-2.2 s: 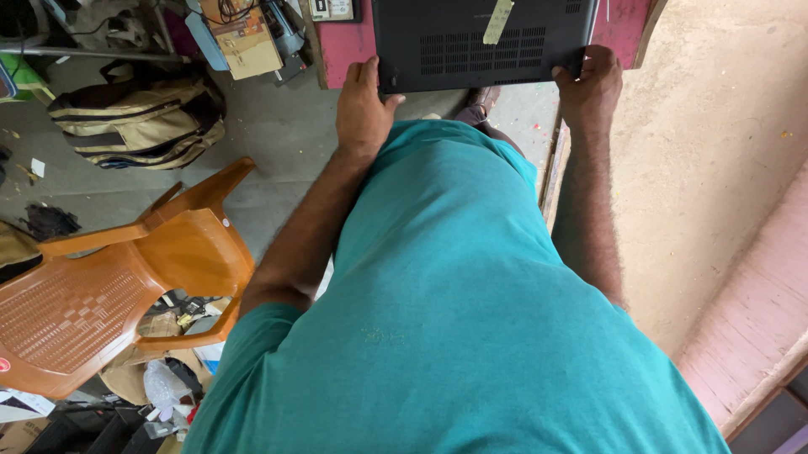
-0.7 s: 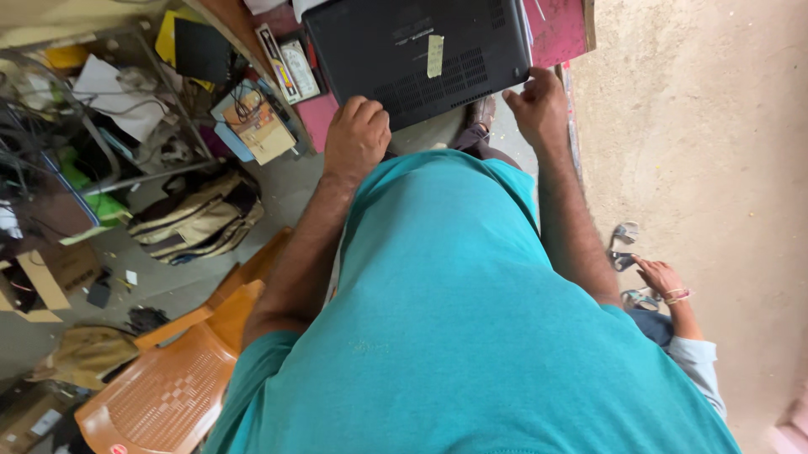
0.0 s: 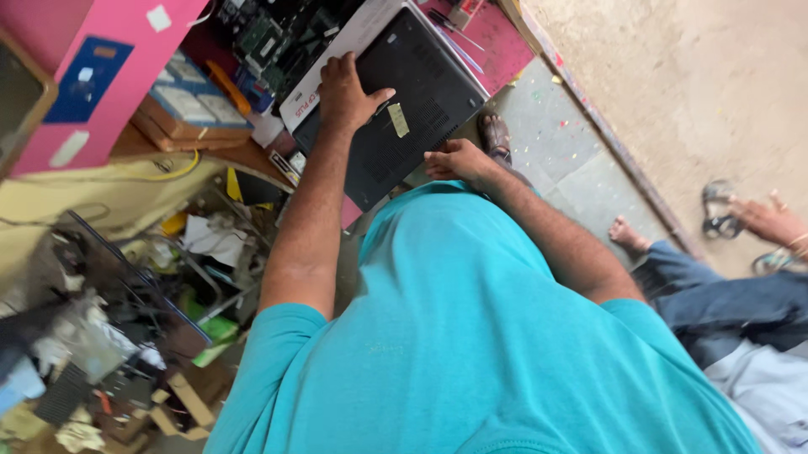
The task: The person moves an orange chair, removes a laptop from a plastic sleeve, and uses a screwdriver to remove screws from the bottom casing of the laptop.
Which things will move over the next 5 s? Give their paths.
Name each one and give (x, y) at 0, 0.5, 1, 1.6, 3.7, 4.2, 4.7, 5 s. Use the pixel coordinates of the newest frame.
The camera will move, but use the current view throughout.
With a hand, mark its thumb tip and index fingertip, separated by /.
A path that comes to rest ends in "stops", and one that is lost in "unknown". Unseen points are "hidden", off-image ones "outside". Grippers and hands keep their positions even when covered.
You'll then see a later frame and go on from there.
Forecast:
black laptop with tape label: (389, 111) (386, 115) (363, 116) (390, 141) (402, 130) (392, 138) stops
left hand: (388, 93)/(350, 54) (378, 87)/(350, 78) (312, 102)/(306, 96) (343, 150)/(350, 137) (400, 179)/(419, 182) (408, 189)/(428, 201) (380, 125)/(354, 106) (389, 112)/(361, 83)
right hand: (426, 154)/(430, 159) (425, 152)/(433, 159) (419, 111)/(425, 80) (425, 113)/(426, 82) unknown

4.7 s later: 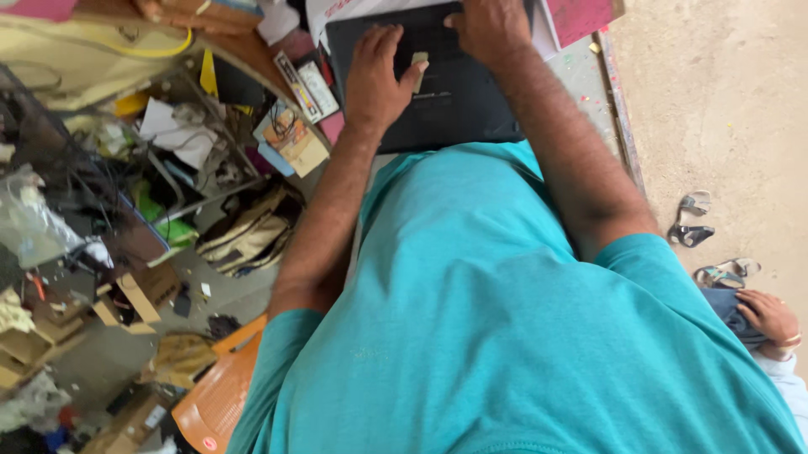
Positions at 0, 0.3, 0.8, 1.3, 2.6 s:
left hand: (422, 60)/(397, 28) (433, 45)/outside (431, 34)/outside (427, 35)/outside (385, 93)/(363, 62)
right hand: (449, 23)/(460, 1) (441, 19)/outside (441, 2)/outside outside (455, 4)/outside

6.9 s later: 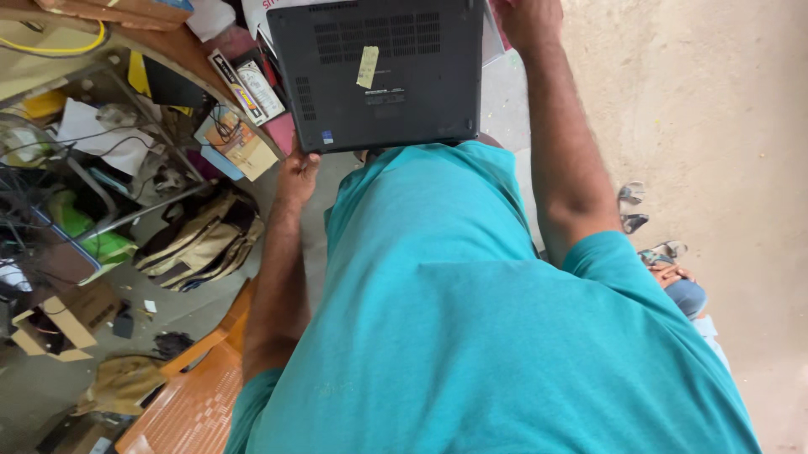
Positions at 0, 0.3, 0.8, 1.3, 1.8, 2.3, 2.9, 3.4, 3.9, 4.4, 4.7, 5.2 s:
black laptop with tape label: (381, 71) (379, 72) (382, 78) (385, 76) (386, 73) (393, 74) (395, 79) (395, 80) (395, 83) (397, 82) (399, 77) (388, 47)
small screwdriver with dark handle: hidden hidden (576, 64) (598, 90) (491, 97) (517, 51) (529, 97) (521, 100) (518, 101) (498, 100) stops
left hand: (318, 156)/(302, 127) (317, 151)/(304, 129) (319, 152)/(311, 136) (319, 142)/(311, 127) (315, 131)/(311, 127) (332, 129)/(322, 128) (339, 144)/(336, 138) stops

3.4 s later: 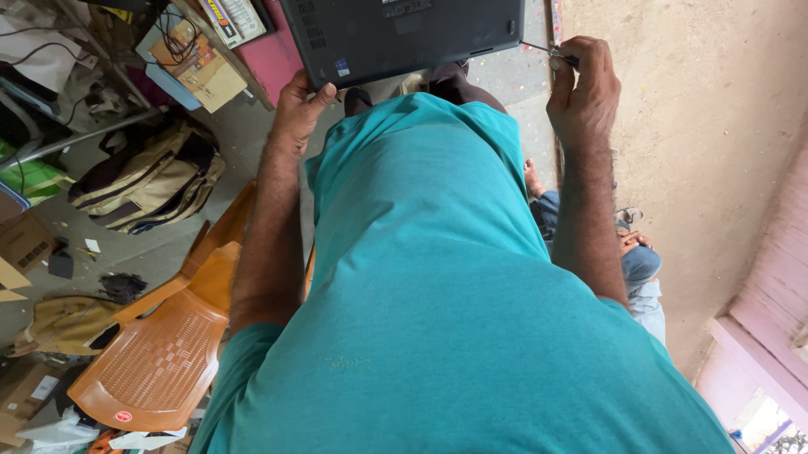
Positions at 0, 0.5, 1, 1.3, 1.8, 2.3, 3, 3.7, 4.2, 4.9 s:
black laptop with tape label: (404, 10) (403, 13) (407, 13) (409, 7) outside outside outside outside outside outside
small screwdriver with dark handle: (558, 54) (550, 55) (532, 52) (535, 51) (537, 50) (541, 52) (536, 51) (309, 111) hidden hidden
left hand: (334, 88)/(331, 77) (333, 88)/(331, 77) (331, 89)/(329, 77) (333, 89)/(331, 78) (331, 88)/(330, 77) (332, 88)/(329, 73) (334, 88)/(329, 68) (337, 88)/(335, 92) (336, 89)/(334, 95) (336, 85)/(334, 67)
right hand: (564, 55)/(565, 51) (548, 55)/(563, 53) (540, 59)/(544, 39) (544, 55)/(549, 38) (542, 52)/(551, 32) (541, 55)/(552, 42) (540, 53)/(537, 35) (321, 117)/(314, 106) (310, 123)/(309, 108) (293, 95)/(283, 90)

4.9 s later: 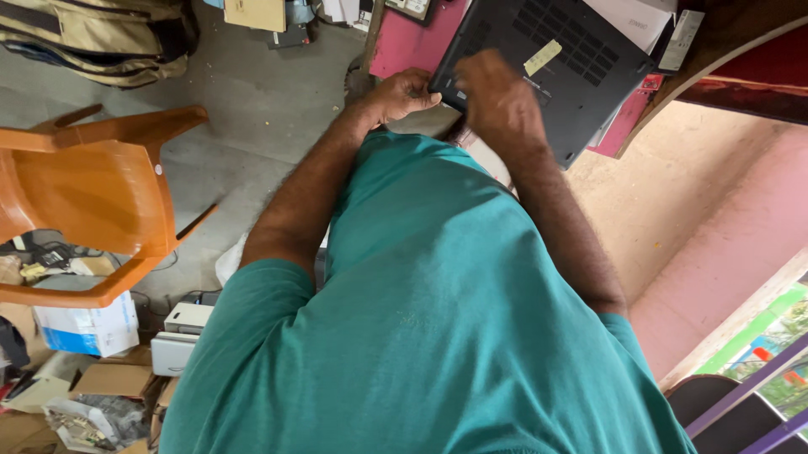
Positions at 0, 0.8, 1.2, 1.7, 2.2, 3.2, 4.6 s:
black laptop with tape label: (543, 69) (548, 62) (548, 60) (548, 59) (548, 59) (550, 58) (566, 71)
small screwdriver with dark handle: hidden (469, 41) (471, 39) (462, 31) (465, 29) hidden (624, 150)
left hand: (439, 100)/(437, 87) (438, 101)/(426, 105) (439, 102)/(422, 107) (438, 103)/(423, 107) (438, 101)/(426, 105) (438, 100)/(424, 106) (466, 64)/(460, 51)
right hand: (463, 83)/(462, 74) (474, 45)/(480, 41) (479, 39)/(483, 38) (459, 30)/(481, 24) (465, 28)/(484, 15) (472, 34)/(472, 13) (617, 158)/(629, 156)

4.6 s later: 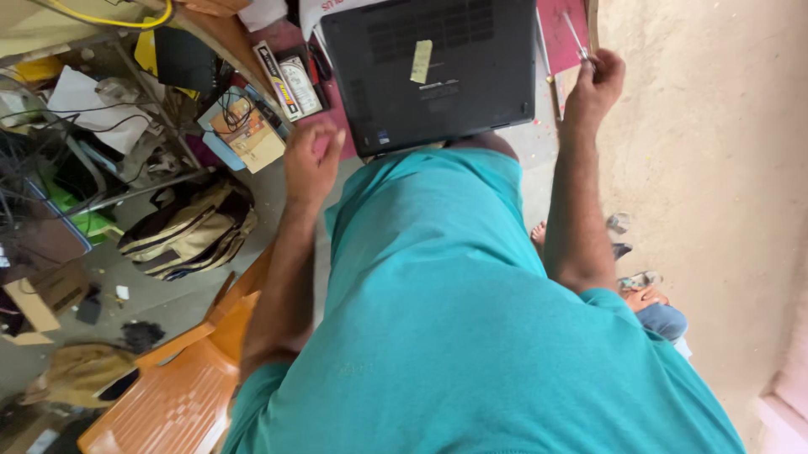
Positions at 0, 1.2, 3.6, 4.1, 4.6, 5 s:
small screwdriver with dark handle: (582, 50) (558, 44) stops
left hand: (347, 137)/(336, 131) (440, 46)/outside (439, 43)/outside (440, 47)/outside (440, 46)/outside (441, 45)/outside
right hand: (585, 59)/(596, 49) outside unknown

